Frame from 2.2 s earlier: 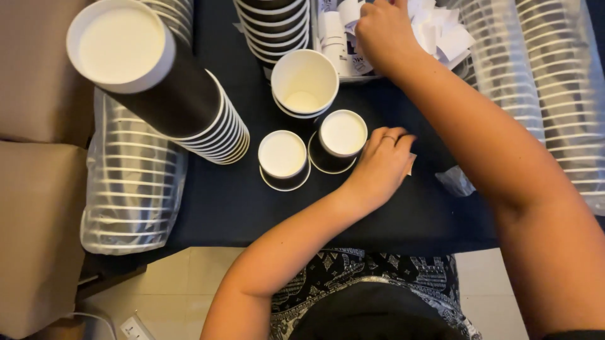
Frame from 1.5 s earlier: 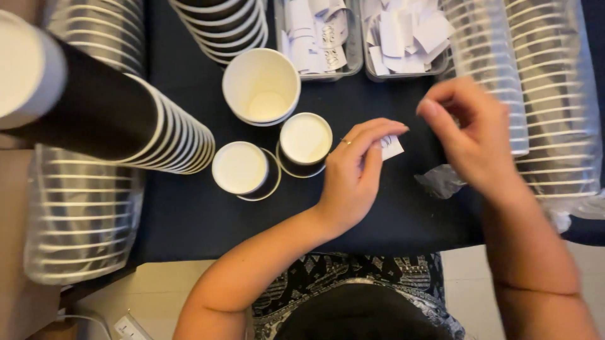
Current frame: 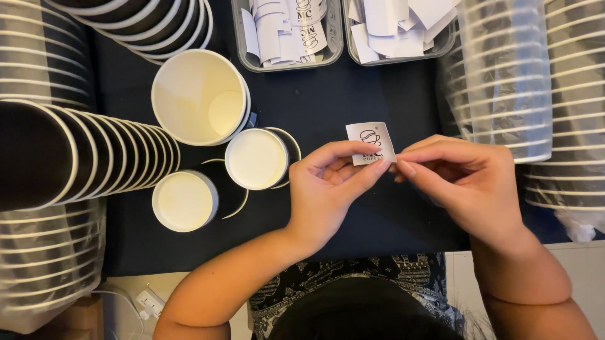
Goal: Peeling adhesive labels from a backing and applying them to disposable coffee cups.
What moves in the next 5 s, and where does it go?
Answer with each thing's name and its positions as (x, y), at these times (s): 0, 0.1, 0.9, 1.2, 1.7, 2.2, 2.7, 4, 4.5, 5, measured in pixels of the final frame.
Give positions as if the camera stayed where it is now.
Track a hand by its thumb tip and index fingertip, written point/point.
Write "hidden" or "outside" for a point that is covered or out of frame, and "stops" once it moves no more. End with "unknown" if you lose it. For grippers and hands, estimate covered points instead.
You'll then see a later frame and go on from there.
white MC coffee label: (371, 142) (371, 142) (373, 141) (372, 141) (392, 145) (385, 147) (395, 144) (373, 148) stops
left hand: (382, 170)/(375, 150) (382, 170)/(375, 150) (384, 170)/(376, 150) (383, 170)/(377, 150) (389, 170)/(389, 157) (367, 161)/(372, 157) (378, 170)/(386, 159) (384, 173)/(370, 154) (382, 172)/(372, 149) (381, 171)/(373, 148)

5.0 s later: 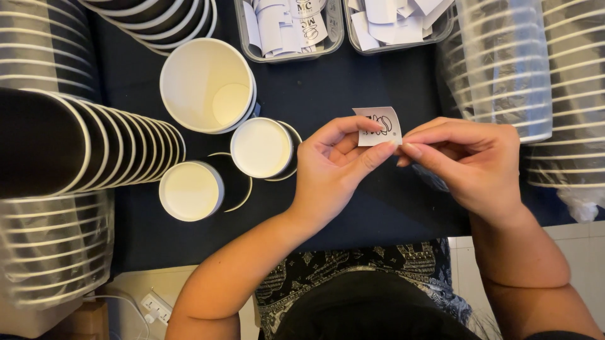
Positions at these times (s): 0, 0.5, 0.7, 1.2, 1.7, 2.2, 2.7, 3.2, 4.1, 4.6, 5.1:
black paper cup: (266, 148) (266, 148) (266, 148) (266, 148) (266, 148) (266, 148) (286, 145) (402, 110) (373, 110) (376, 104) (377, 118)
white MC coffee label: (378, 126) (379, 125) (397, 129) (397, 138) (384, 130) (386, 112) (274, 81) (581, 139) (487, 152) (440, 135) (452, 148)
left hand: (387, 151)/(378, 130) (389, 152)/(379, 129) (399, 160)/(397, 133) (381, 151)/(384, 146) (363, 132)/(372, 135) (358, 134)/(389, 137) (407, 188)/(411, 179) (414, 217)/(420, 157) (357, 138)/(360, 88) (341, 117)/(353, 78) (347, 129)/(340, 79)
right hand: (405, 150)/(404, 147) (405, 150)/(405, 148) (410, 148)/(412, 148) (425, 129)/(427, 128) (421, 5)/outside (411, 103)/(419, 112) (263, 179)/(301, 100) (412, 172)/outside (376, 176)/(487, 177) (437, 170)/(465, 148) (462, 148)/(469, 162)

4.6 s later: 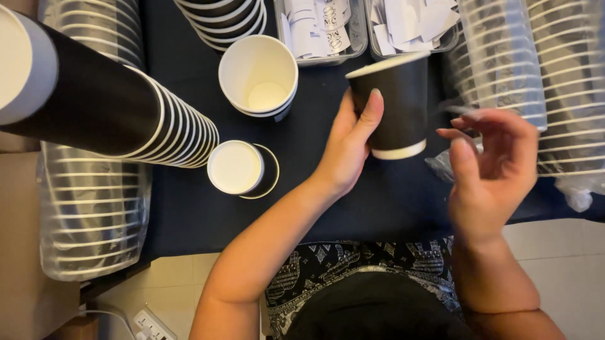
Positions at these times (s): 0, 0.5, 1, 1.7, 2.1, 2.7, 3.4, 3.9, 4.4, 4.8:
black paper cup: (391, 104) (393, 117) (400, 120) (404, 132) (400, 123) (412, 123) (258, 54) (257, 69) stops
white MC coffee label: (460, 110) (470, 123) (420, 131) (411, 137) (412, 137) (417, 140) hidden hidden hidden hidden
left hand: (374, 98)/(378, 73) (380, 107)/(368, 73) (395, 123)/(382, 77) (373, 110)/(383, 85) (373, 118)/(370, 80) (375, 110)/(385, 75) (367, 105)/(380, 93) (384, 118)/(397, 103) (378, 112)/(393, 98) (360, 92)/(360, 75)
right hand: (459, 139)/(482, 120) (479, 122)/(485, 134) (435, 127)/(441, 140) (414, 134)/(454, 148) (395, 128)/(437, 153) (412, 132)/(458, 64) (238, 110)/outside unknown

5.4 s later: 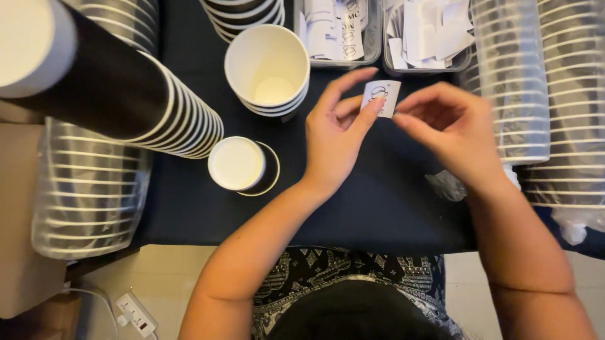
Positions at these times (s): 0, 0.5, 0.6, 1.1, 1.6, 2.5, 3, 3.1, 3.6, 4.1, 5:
white MC coffee label: (381, 98) (382, 105) (381, 104) (382, 105) (383, 104) (383, 104) (385, 104) (387, 105) (389, 111) (391, 110) (396, 125)
left hand: (381, 104)/(371, 74) (394, 115)/(397, 98) (394, 114)/(396, 97) (398, 115)/(397, 95) (398, 115)/(398, 95) (398, 115)/(398, 96) (399, 115)/(400, 97) (404, 119)/(403, 98) (406, 119)/(392, 108) (386, 114)/(387, 114) (401, 144)/(388, 133)
right hand: (396, 118)/(401, 108) (403, 117)/(403, 117) (402, 118)/(402, 118) (406, 122)/(407, 120) (406, 120)/(408, 121) (407, 120)/(408, 123) (407, 120)/(409, 121) (409, 120)/(411, 122) (412, 121)/(414, 124) (411, 118)/(413, 117) (443, 110)/(435, 127)

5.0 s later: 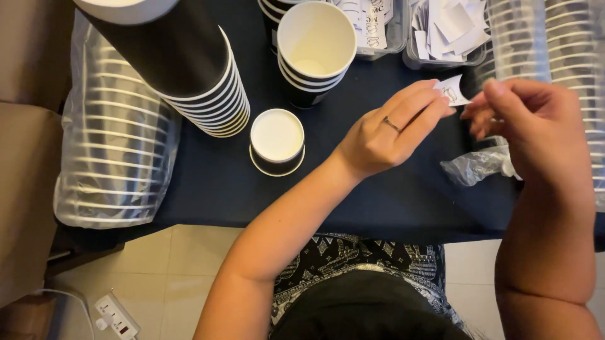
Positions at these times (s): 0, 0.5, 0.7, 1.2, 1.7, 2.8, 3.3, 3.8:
black paper cup: (277, 141) (277, 141) (277, 141) (424, 115) (440, 108) (430, 103) (440, 109) (442, 110)
white MC coffee label: (452, 92) (473, 78) (234, 114) (602, 153) outside (465, 132) (451, 117) (453, 119)
left hand: (453, 111)/(444, 99) (441, 116)/(428, 84) (429, 126)/(429, 126) (430, 169)/(439, 149) (428, 166)/(448, 113) (435, 86)/(420, 80) (439, 88)/(436, 93) (446, 111)/(436, 96)
right hand: (482, 88)/(469, 105) (484, 99)/(496, 84) (264, 193)/(262, 113) (416, 158)/(558, 154) (440, 152)/(593, 162) (492, 107)/(480, 120) (470, 97)/(477, 114) (467, 100)/(476, 116)

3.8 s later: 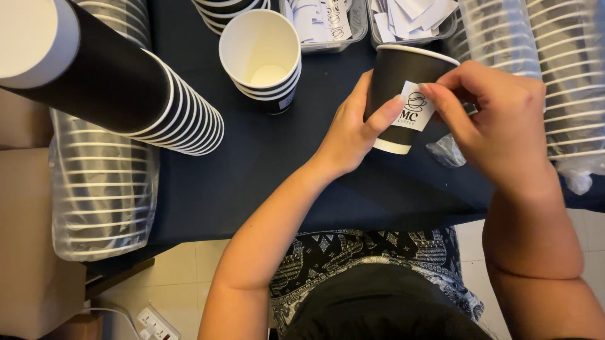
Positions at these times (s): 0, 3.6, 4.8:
black paper cup: (406, 96) (257, 41) (257, 41)
black paper cup: (78, 61) outside (387, 99)
left hand: (399, 101)/(397, 83) (414, 115)/(401, 37) (352, 74)/(352, 46)
right hand: (426, 83)/(438, 99) outside outside

